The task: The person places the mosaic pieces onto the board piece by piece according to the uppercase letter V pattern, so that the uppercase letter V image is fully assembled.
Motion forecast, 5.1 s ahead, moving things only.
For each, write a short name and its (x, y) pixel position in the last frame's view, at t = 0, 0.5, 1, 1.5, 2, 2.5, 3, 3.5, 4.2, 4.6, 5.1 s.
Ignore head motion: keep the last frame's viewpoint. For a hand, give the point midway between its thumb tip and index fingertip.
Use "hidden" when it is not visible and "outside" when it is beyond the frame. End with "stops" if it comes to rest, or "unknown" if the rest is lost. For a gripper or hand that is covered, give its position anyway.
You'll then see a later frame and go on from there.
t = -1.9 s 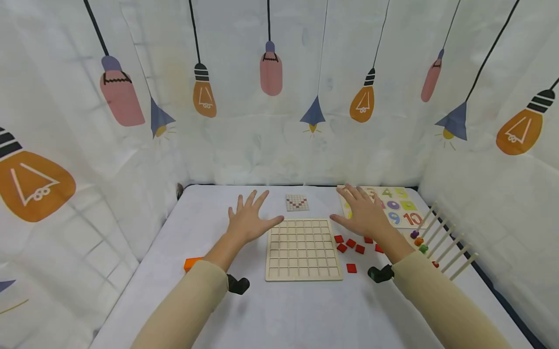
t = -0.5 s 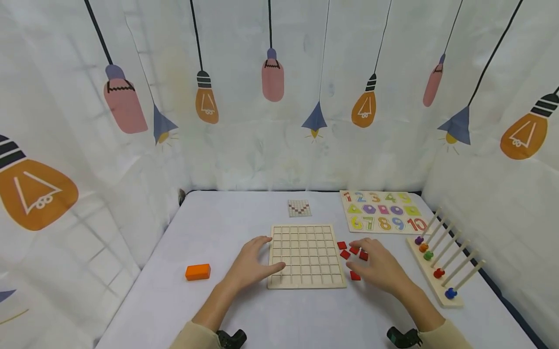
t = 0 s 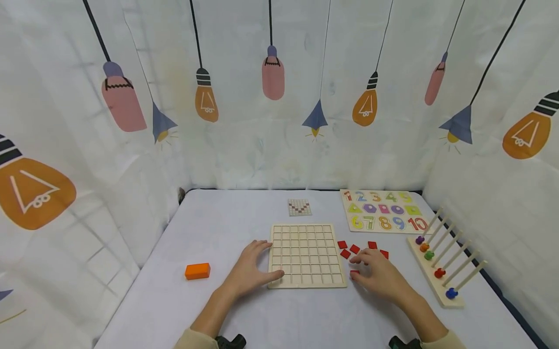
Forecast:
red square mosaic tile: (355, 272) (355, 272) (355, 274) (352, 269) (340, 266) (326, 263) (312, 266) (307, 267) stops
right hand: (343, 274) (346, 279) (347, 280) (343, 275) (330, 272) (315, 270) (300, 272) (296, 273) (296, 272) (303, 266) (316, 261)

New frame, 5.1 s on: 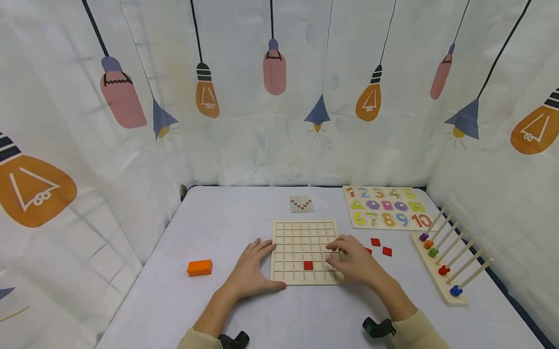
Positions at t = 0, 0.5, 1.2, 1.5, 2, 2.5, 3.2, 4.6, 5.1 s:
red square mosaic tile: (369, 251) (369, 251) (369, 251) (368, 252) (368, 252) (368, 251) (360, 249) (338, 253) (331, 254)
right hand: (318, 258) (339, 256) (355, 256) (359, 256) (359, 257) (359, 256) (352, 254) (328, 258) (321, 260)

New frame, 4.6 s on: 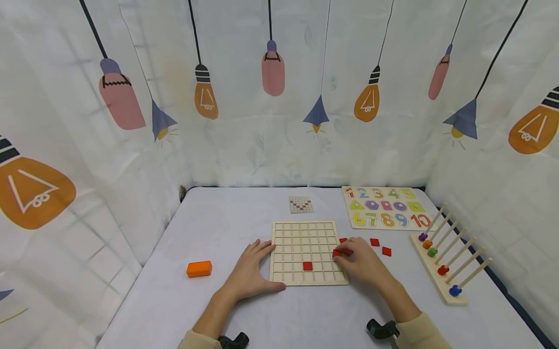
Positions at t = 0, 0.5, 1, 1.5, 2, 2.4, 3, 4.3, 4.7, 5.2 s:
red square mosaic tile: (337, 253) (330, 254) (324, 255) (315, 254) (306, 254) (300, 255) stops
right hand: (327, 259) (320, 260) (313, 261) (305, 261) (295, 259) (289, 261) (286, 261) (299, 255) (308, 254) (323, 253)

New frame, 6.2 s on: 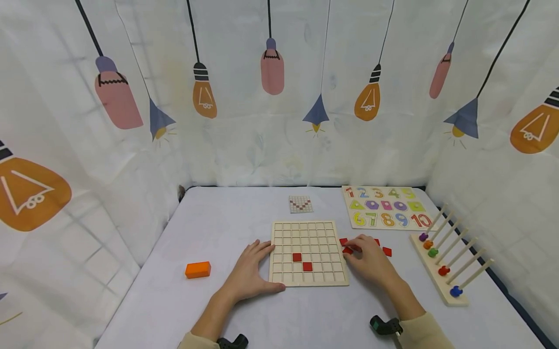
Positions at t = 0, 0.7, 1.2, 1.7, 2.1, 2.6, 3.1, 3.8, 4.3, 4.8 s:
red square mosaic tile: (348, 251) (348, 250) (348, 250) (348, 249) (342, 248) (332, 248) (320, 248) (307, 248) (298, 248) (289, 247)
right hand: (337, 254) (340, 256) (340, 256) (341, 253) (334, 253) (323, 253) (310, 253) (296, 253) (288, 252) (279, 250)

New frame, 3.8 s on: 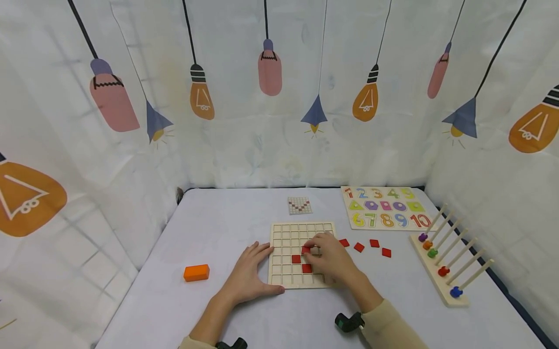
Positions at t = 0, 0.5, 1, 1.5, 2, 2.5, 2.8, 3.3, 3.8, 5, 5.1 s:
red square mosaic tile: (306, 250) (297, 250) (288, 249) stops
right hand: (295, 255) (287, 254) (278, 252) (276, 252) (276, 253) (276, 253) (281, 253) (295, 251) (307, 247) (333, 243) (334, 244)

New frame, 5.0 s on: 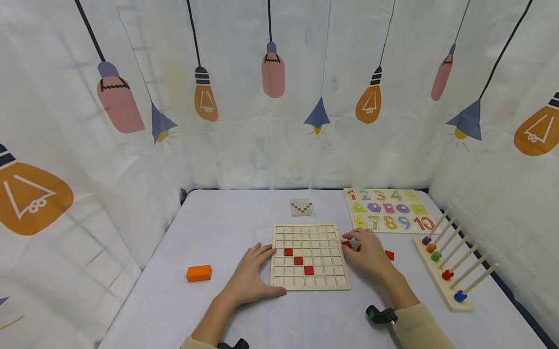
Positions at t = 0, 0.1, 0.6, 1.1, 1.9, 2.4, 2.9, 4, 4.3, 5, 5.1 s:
red square mosaic tile: (346, 244) (346, 244) (347, 245) (347, 246) (349, 241) (339, 242) (326, 241) (301, 243) (294, 242) (283, 241) (281, 242)
right hand: (335, 245) (336, 246) (337, 249) (337, 250) (338, 246) (328, 246) (314, 244) (288, 246) (282, 245) (270, 244) (269, 244)

